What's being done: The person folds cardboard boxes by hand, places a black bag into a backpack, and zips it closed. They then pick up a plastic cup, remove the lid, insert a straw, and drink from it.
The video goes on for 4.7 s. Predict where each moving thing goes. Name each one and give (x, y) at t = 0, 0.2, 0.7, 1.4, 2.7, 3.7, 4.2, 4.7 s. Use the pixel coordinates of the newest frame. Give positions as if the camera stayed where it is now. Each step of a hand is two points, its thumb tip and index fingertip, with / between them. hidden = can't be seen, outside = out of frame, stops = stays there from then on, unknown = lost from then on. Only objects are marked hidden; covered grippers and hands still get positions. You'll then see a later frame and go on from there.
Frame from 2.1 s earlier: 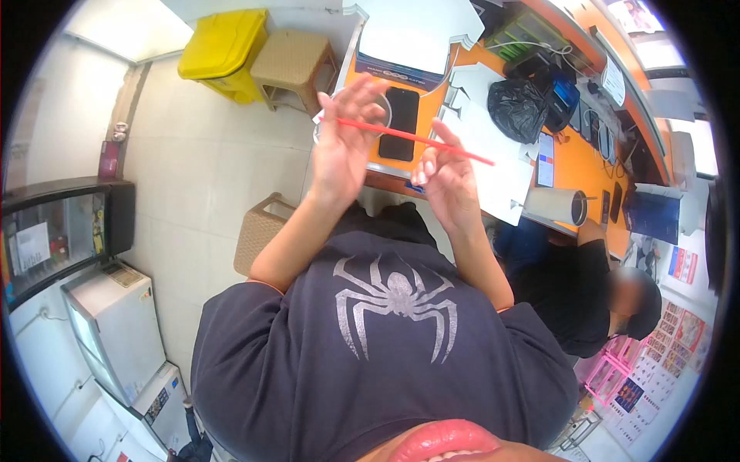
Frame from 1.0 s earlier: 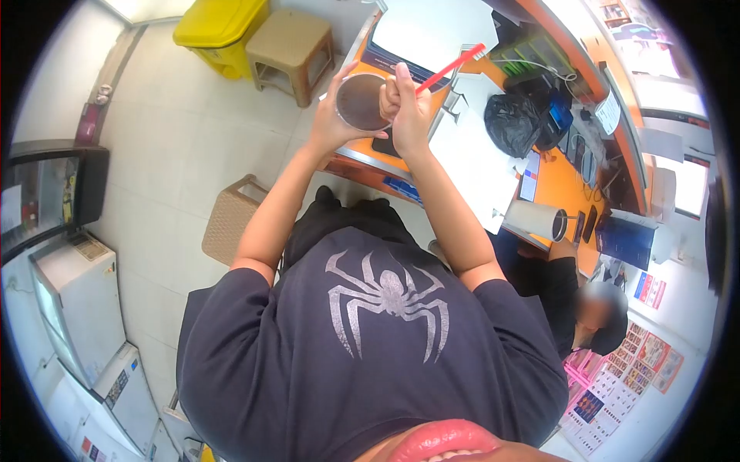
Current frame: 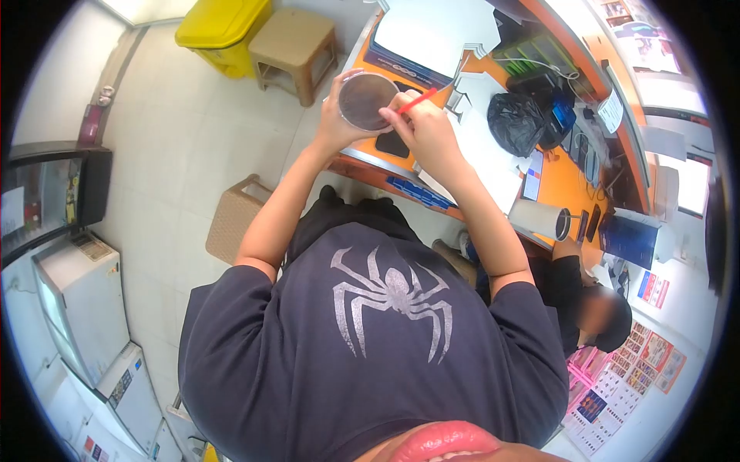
clear plastic cup with film seal and bag: (368, 102) (370, 103) (368, 104) (369, 104) (376, 107) (490, 195) (567, 255) (557, 256)
red straw: (413, 103) (420, 117) (419, 109) (427, 105) (409, 78) (552, 150) (615, 266) (597, 246)
left hand: (394, 127)/(361, 71) (393, 129)/(369, 78) (387, 126)/(372, 82) (388, 125)/(376, 85) (384, 131)/(385, 85) (477, 238)/(502, 164) (553, 280)/(576, 236) (546, 272)/(564, 234)
right hand: (387, 119)/(397, 116) (389, 122)/(399, 117) (391, 123)/(400, 116) (400, 117)/(405, 109) (396, 91)/(402, 84) (540, 189)/(540, 186) (626, 279)/(620, 274) (609, 256)/(602, 253)

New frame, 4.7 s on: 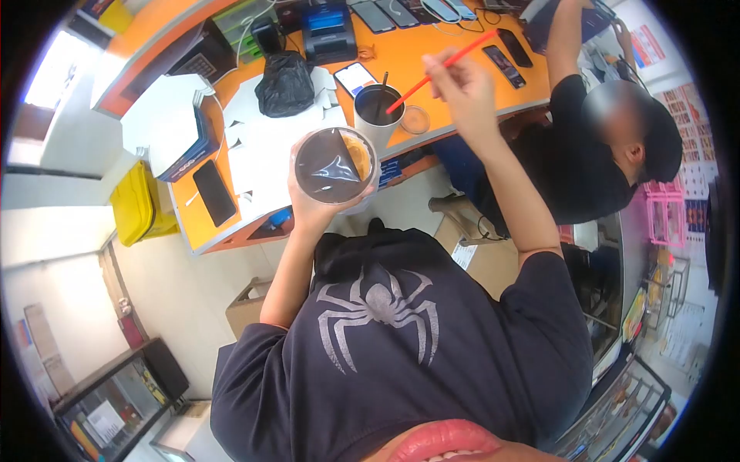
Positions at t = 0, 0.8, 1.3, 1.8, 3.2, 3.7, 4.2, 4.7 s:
clear plastic cup with film seal and bag: (335, 165) (402, 192) (389, 195) (382, 197) (382, 166) (377, 162) (354, 147) (351, 131)
red straw: (442, 68) (378, 100) stops
left hand: (368, 186)/(322, 135) (422, 219)/(398, 163) (412, 220)/(380, 166) (410, 219)/(375, 168) (389, 170)/(367, 148) (375, 166)/(354, 145) (368, 158)/(328, 126) (380, 146)/(335, 111)
right hand: (422, 63)/(424, 71) (448, 207)/(455, 206) (422, 247)/(422, 250) (420, 243)/(420, 246) (367, 188)/(370, 179) (372, 202)/(375, 195) (362, 188)/(370, 168) (360, 179)/(368, 147)

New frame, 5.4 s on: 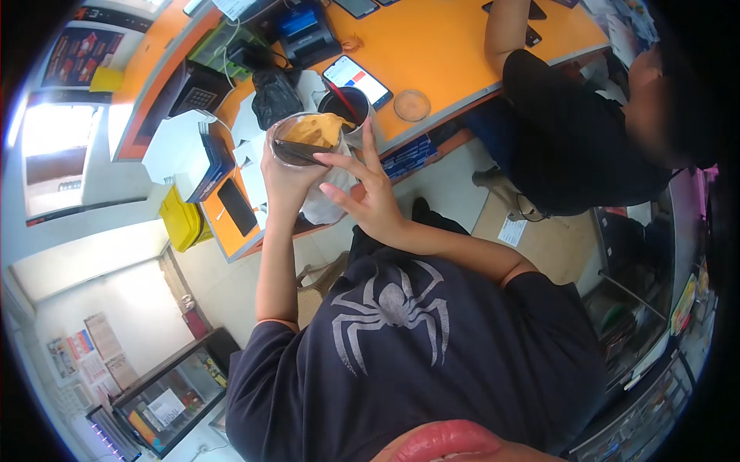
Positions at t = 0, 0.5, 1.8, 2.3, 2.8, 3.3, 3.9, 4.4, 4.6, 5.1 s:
clear plastic cup with film seal and bag: (310, 148) (305, 148) (298, 142) (299, 141) (299, 139) (296, 133) (295, 133) (296, 130) (295, 127) (298, 123)
left hand: (331, 157)/(298, 125) (325, 154)/(300, 118) (319, 143)/(296, 110) (318, 147)/(302, 107) (319, 147)/(302, 108) (311, 143)/(298, 105) (317, 145)/(289, 95) (312, 143)/(297, 100) stops
right hand: (327, 189)/(322, 161) (326, 185)/(321, 150) (322, 168)/(318, 143) (321, 166)/(319, 143) (322, 165)/(320, 144) (322, 162)/(318, 136) stops

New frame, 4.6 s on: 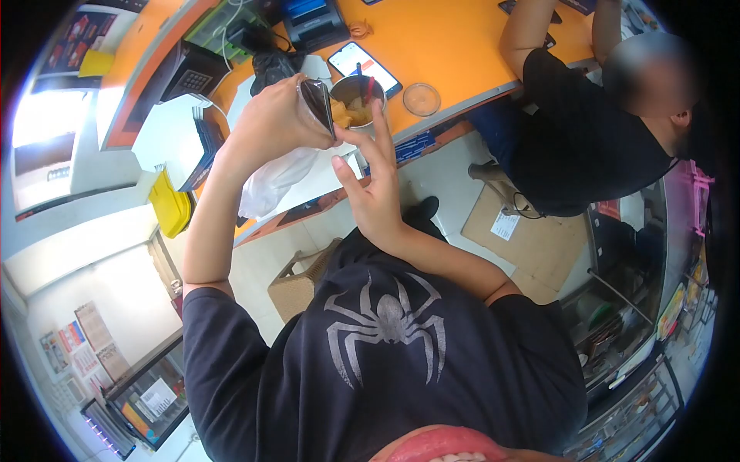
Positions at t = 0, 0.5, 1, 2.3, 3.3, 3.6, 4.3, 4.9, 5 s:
clear plastic cup with film seal and bag: (306, 120) (310, 116) (313, 111) (336, 98) (334, 103) (335, 102) (316, 107) (304, 128) (304, 130)
left hand: (326, 141)/(310, 91) (328, 141)/(313, 90) (328, 139)/(309, 82) (332, 128)/(333, 75) (329, 129)/(337, 69) (332, 121)/(335, 70) (322, 131)/(322, 70) (327, 151)/(299, 99) (327, 154)/(298, 101)

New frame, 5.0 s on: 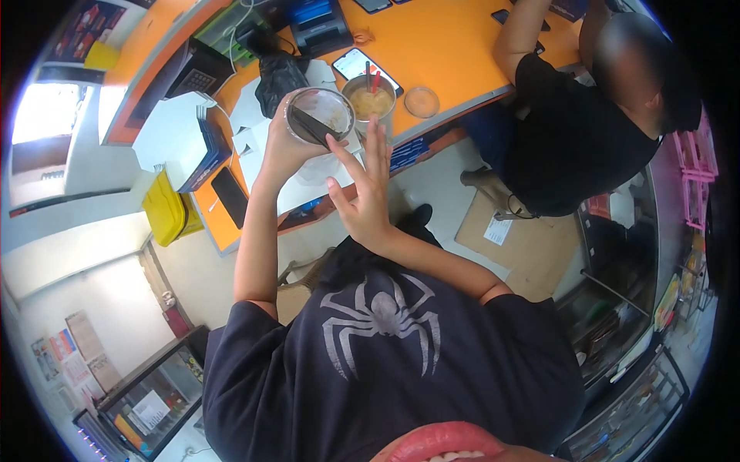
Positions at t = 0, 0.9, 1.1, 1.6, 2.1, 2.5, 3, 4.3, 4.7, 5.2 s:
clear plastic cup with film seal and bag: (319, 121) (303, 130) (273, 132) (262, 341) (190, 306) (160, 261) (181, 286) (240, 325) (276, 294) (337, 203)
red straw: (376, 82) (376, 82) (376, 82) (376, 82) (376, 82) (376, 82) (376, 82) (376, 82) (363, 98) (383, 111)
left hand: (341, 145)/(314, 94) (327, 152)/(292, 99) (286, 168)/(254, 100) (212, 242)/(194, 153) (170, 262)/(148, 194) (146, 281)/(123, 237) (183, 317)/(155, 263) (261, 339)/(225, 312) (296, 312)/(259, 271) (360, 222)/(328, 166)
right hand: (332, 180)/(329, 140) (355, 184)/(356, 150) (380, 177)/(388, 149) (410, 182)/(422, 162) (380, 193)/(389, 178) (417, 223)/(425, 215) (356, 217)/(355, 236) (381, 87)/(404, 71) (366, 73)/(378, 67) (427, 60)/(430, 66)

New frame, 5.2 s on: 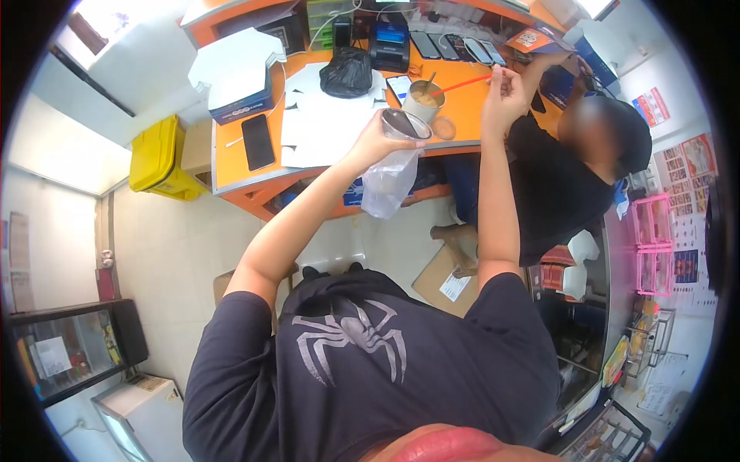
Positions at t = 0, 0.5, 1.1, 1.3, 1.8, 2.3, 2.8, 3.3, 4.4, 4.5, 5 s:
clear plastic cup with film seal and bag: (401, 136) (408, 131) (290, 211) (215, 246) (130, 265) (116, 237) (104, 210) (99, 204) (120, 175) (129, 168) hidden
red straw: (462, 84) (480, 94) (297, 191) (214, 226) (133, 251) (115, 225) (106, 201) (100, 195) (115, 175) (122, 173) hidden
left hand: (422, 147)/(399, 115) (426, 137)/(403, 108) (301, 236)/(274, 184) (228, 258)/(198, 234) (139, 264)/(119, 262) (122, 232)/(111, 239) (112, 207)/(95, 213) (104, 203)/(91, 204) (119, 173)/(118, 186) (126, 175)/(128, 186) (138, 248)/(137, 252)
right hand: (495, 68)/(493, 73) (533, 86)/(527, 90) (324, 214)/(324, 174) (276, 241)/(277, 229) (179, 264)/(183, 259) (159, 204)/(161, 202) (121, 177)/(123, 173) (213, 198)/(220, 200) (170, 181)/(172, 182) (172, 182)/(175, 182) (154, 186)/(162, 184)

